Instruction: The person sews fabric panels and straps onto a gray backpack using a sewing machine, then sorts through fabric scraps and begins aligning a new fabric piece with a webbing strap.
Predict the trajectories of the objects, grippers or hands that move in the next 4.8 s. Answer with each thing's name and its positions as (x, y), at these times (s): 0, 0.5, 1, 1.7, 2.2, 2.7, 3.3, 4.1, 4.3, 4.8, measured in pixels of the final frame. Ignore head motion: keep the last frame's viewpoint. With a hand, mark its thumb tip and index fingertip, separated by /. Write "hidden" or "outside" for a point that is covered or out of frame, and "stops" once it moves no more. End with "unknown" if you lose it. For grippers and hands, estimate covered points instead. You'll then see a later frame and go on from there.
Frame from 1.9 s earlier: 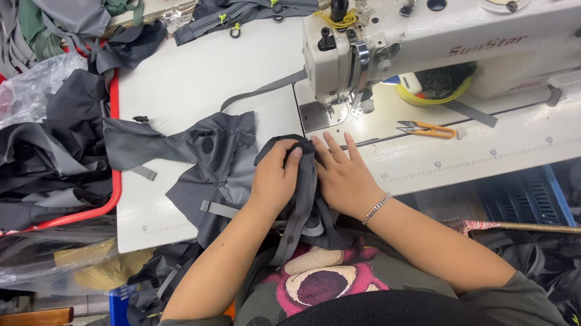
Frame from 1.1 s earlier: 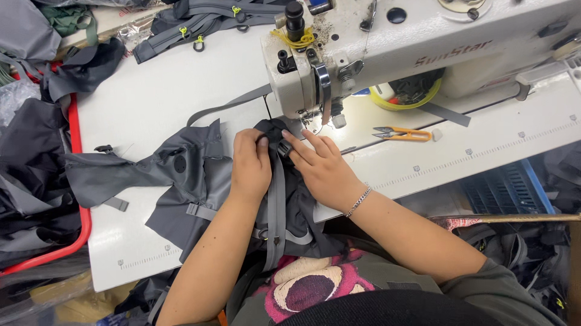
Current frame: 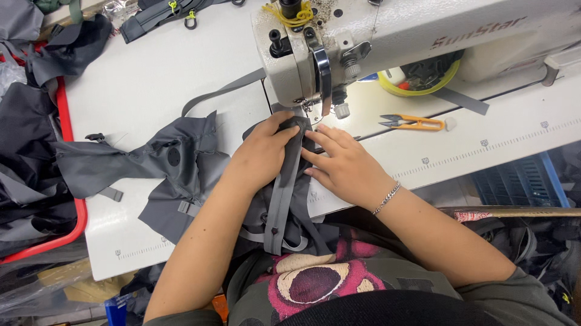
gray backpack panel with zipper and straps: (218, 177) (214, 174) (214, 175) (216, 178) (219, 172) (220, 167) (220, 168) (225, 168) stops
left hand: (281, 138)/(297, 129) (274, 161)/(299, 148) (280, 152)/(294, 142) (279, 146)/(302, 133) (284, 141)/(303, 126) (284, 135)/(305, 120) (285, 134)/(306, 119) (292, 131)/(309, 114) stops
right hand: (307, 170)/(301, 150) (305, 173)/(300, 151) (307, 174)/(301, 159) (311, 171)/(306, 160) (312, 160)/(312, 151) (316, 154)/(313, 146) (317, 151)/(311, 144) (326, 129)/(319, 129) (343, 94)/(335, 105) (352, 82)/(345, 96)

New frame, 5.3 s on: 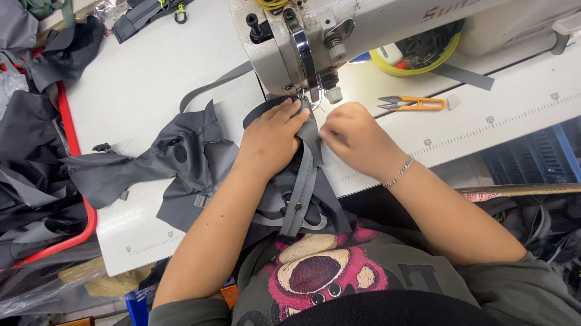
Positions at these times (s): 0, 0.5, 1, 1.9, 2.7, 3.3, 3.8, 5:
gray backpack panel with zipper and straps: (221, 161) (223, 167) (223, 168) (231, 169) (235, 169) (236, 168) (239, 170) (230, 167)
left hand: (291, 131)/(306, 111) (298, 130)/(313, 115) (296, 137)/(307, 128) (304, 143)/(316, 132) (303, 146)/(315, 133) (307, 146)/(316, 134) (309, 137)/(317, 126) (302, 139)/(313, 129)
right hand: (325, 126)/(324, 129) (325, 198)/(310, 175) (317, 193)/(304, 187) (321, 195)/(313, 188) (322, 195)/(315, 188) (329, 188)/(318, 186) (338, 177)/(324, 178) (334, 173)/(319, 172)

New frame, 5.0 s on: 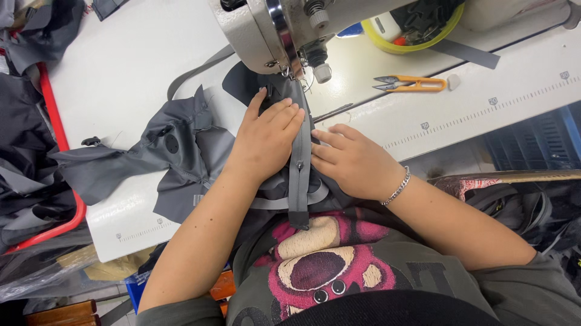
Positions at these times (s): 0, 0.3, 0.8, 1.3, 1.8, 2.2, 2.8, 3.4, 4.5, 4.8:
left hand: (291, 123)/(303, 112) (293, 126)/(305, 115) (303, 128)/(307, 115) (302, 126)/(308, 115) (310, 130)/(307, 116) (297, 116)/(305, 103) (287, 104)/(299, 91) (289, 105)/(303, 93) (286, 108)/(302, 95) (282, 106)/(300, 94)
right hand: (324, 159)/(308, 158) (319, 165)/(310, 162) (320, 168)/(311, 165) (321, 168)/(313, 165) (319, 168)/(314, 166) (315, 156)/(308, 156) (313, 147)/(304, 146) stops

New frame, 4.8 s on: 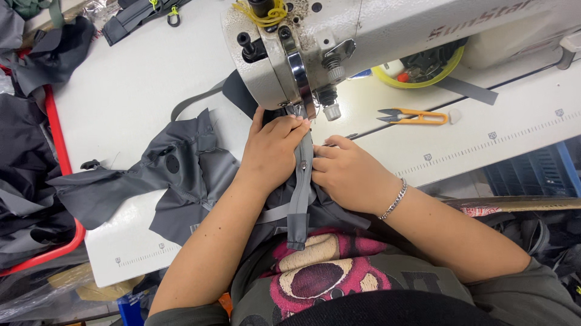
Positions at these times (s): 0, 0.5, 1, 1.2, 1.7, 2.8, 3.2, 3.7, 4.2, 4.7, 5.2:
gray backpack panel with zipper and straps: (218, 169) (211, 161) (207, 156) (207, 156) (209, 157) (198, 179) (186, 177) (186, 184) (132, 303) (149, 323) (149, 323)
dark gray fabric panel with buckle and webbing strap: hidden hidden hidden hidden hidden hidden hidden hidden hidden outside (185, 183)
left hand: (290, 134)/(307, 123) (282, 124)/(304, 117) (287, 118)/(304, 121) (284, 119)/(305, 118) (283, 121)/(305, 120) (123, 191)/(136, 173) (92, 224)/(108, 206) (148, 247)/(134, 229) (44, 309)/(25, 310) (80, 238)/(73, 226) (271, 227)/(280, 217)
right hand: (316, 175)/(315, 175) (306, 168)/(308, 170) (305, 164)/(296, 165) (334, 123)/(318, 123) (351, 79)/(332, 106) (321, 115)/(323, 140) (307, 137)/(320, 150) (208, 203)/(193, 187) (216, 196)/(215, 187) (214, 190)/(217, 185) (231, 165)/(227, 139)

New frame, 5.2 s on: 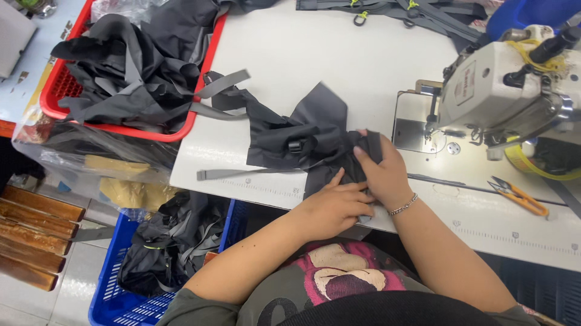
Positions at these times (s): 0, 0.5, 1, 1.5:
dark gray fabric panel with buckle and webbing strap: (309, 140) (345, 135) (344, 122) (323, 100)
left hand: (355, 215)/(373, 211) (313, 156)/(301, 122) (295, 123)/(297, 120) (271, 85)/(275, 78)
right hand: (357, 148)/(364, 127) (410, 126)/(417, 117) (376, 142)/(415, 122) (347, 154)/(356, 131)

